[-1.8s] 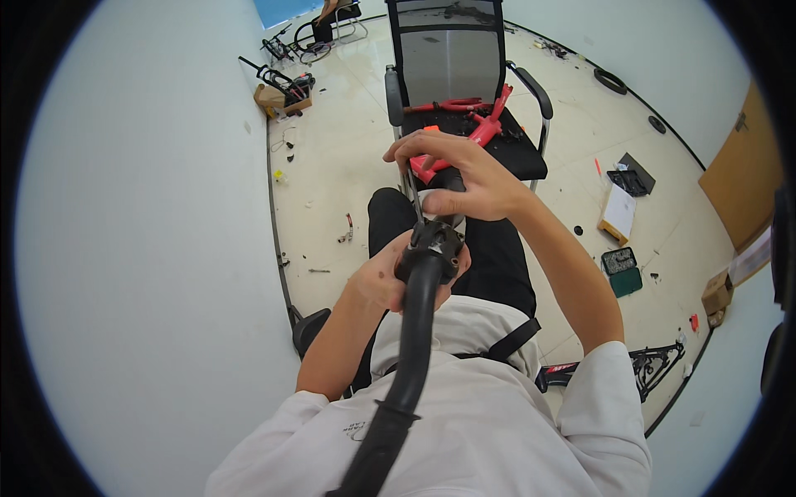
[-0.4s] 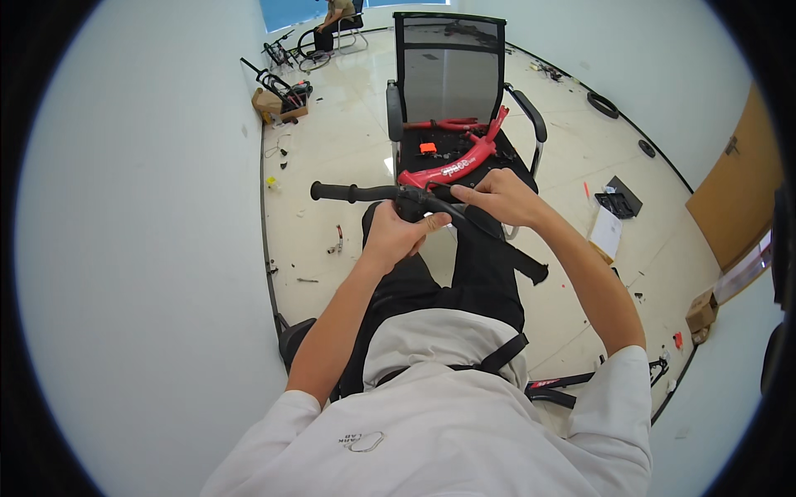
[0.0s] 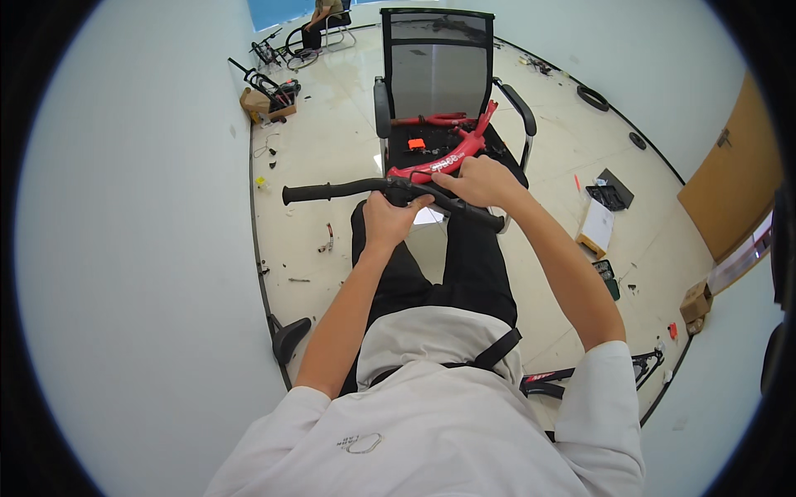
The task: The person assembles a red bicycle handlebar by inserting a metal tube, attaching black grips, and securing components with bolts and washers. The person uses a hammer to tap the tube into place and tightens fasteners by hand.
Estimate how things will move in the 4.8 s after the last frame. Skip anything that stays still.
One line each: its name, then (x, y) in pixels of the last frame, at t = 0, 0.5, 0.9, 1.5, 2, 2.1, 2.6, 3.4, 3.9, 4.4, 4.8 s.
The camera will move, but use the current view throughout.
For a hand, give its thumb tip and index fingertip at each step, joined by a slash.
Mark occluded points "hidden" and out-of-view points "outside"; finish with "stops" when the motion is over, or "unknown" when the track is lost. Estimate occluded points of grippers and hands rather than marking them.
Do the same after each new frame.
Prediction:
black handlebar with stem and grips: (400, 190) (402, 199) (402, 204) (398, 225) (410, 240) (411, 242) (415, 259) (412, 227) (414, 206) (405, 220) (418, 237)
metal hex key: (423, 174) (420, 190) (423, 201) (435, 211) (431, 225) (431, 228) hidden hidden hidden (434, 225) (438, 287)
left hand: (426, 201)/(403, 204) (424, 203)/(414, 209) (415, 206)/(409, 212) (388, 215)/(406, 223) (382, 218)/(431, 251) (384, 220)/(433, 256) (400, 224)/(432, 276) (439, 246)/(425, 236) (424, 218)/(411, 217) (419, 237)/(408, 233) (436, 275)/(428, 264)
right hand: (434, 179)/(472, 194) (430, 190)/(439, 199) (432, 202)/(441, 208) (445, 202)/(449, 213) (436, 234)/(437, 239) (436, 237)/(438, 240) (444, 250)/(444, 255) (431, 220)/(431, 227) (427, 201)/(430, 208) (448, 253)/(435, 233) (444, 299)/(435, 265)

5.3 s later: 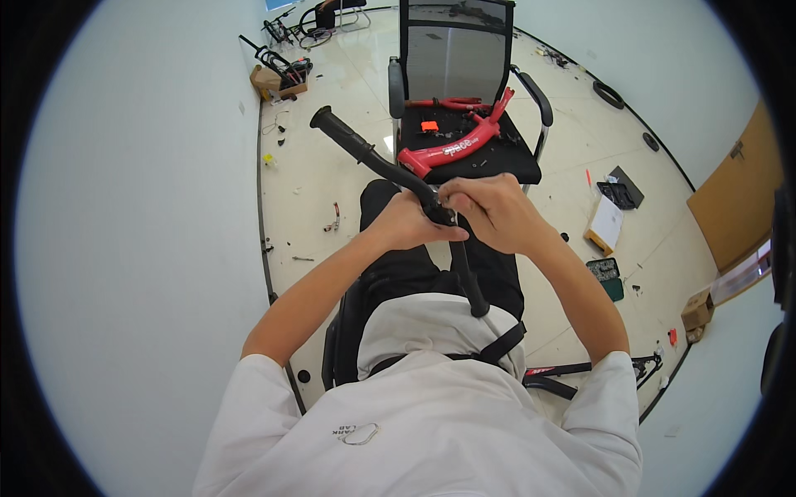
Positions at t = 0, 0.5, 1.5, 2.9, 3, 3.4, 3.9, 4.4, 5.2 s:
black handlebar with stem and grips: (435, 209) (432, 208) (425, 206) (430, 258) (430, 255) (440, 247) (446, 246) (349, 238) (399, 272)
metal hex key: (451, 214) (441, 195) hidden (455, 234) (455, 232) hidden hidden hidden (408, 182)
left hand: (463, 240)/(442, 219) (447, 231)/(426, 206) (451, 222)/(443, 209) (426, 242)/(426, 225) (429, 242)/(427, 225) (432, 238)/(433, 223) (425, 241)/(428, 233) (389, 243)/(375, 221) (430, 287)/(413, 249)
right hand: (451, 198)/(448, 197) (423, 148)/(441, 184) (420, 188)/(430, 203) (454, 150)/(480, 158) (456, 151)/(482, 157) (450, 153)/(465, 155) (446, 161)/(452, 166) (389, 283)/(393, 267) (400, 222)/(393, 217)

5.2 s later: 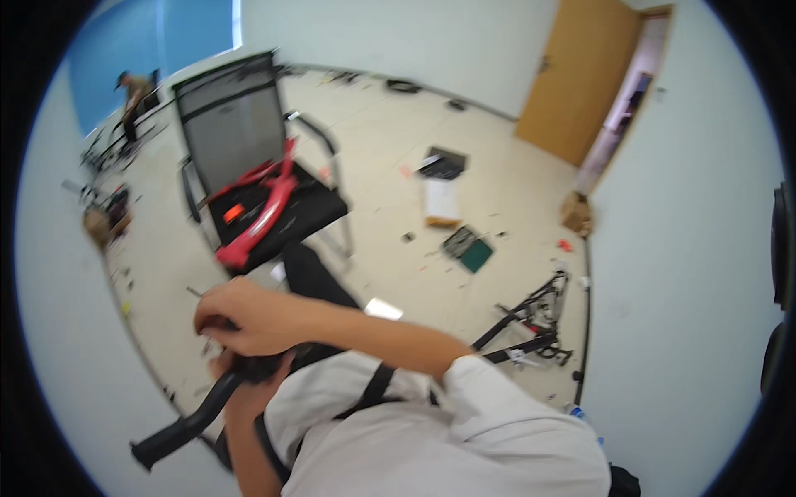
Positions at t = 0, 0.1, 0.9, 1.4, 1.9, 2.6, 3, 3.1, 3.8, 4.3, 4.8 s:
black handlebar with stem and grips: (251, 367) (221, 385) (235, 368) (251, 365) (220, 364) (225, 360) (239, 364) (241, 362) (231, 360) (239, 362) (240, 362)
metal hex key: (199, 294) (173, 332) (252, 319) (246, 317) (240, 315) (222, 338) (220, 311) (226, 330) (228, 318) (236, 344) (242, 335)
left hand: (284, 365)/(251, 340) (269, 364)/(238, 341) (274, 370)/(245, 355) (283, 371)/(254, 347) (259, 363)/(227, 340) (261, 362)/(234, 342) (276, 368)/(246, 342) (279, 366)/(250, 344) (269, 365)/(241, 344) (279, 371)/(248, 337) (280, 374)/(249, 345)
right hand: (210, 335)/(204, 332) (201, 368)/(195, 362) (272, 298)/(274, 290) (212, 350)/(187, 341) (281, 300)/(264, 298) (257, 371)/(243, 374) (250, 330)/(244, 324) (242, 334)/(234, 331) (240, 326)/(235, 318) (252, 333)/(241, 337) (254, 319)/(240, 322)

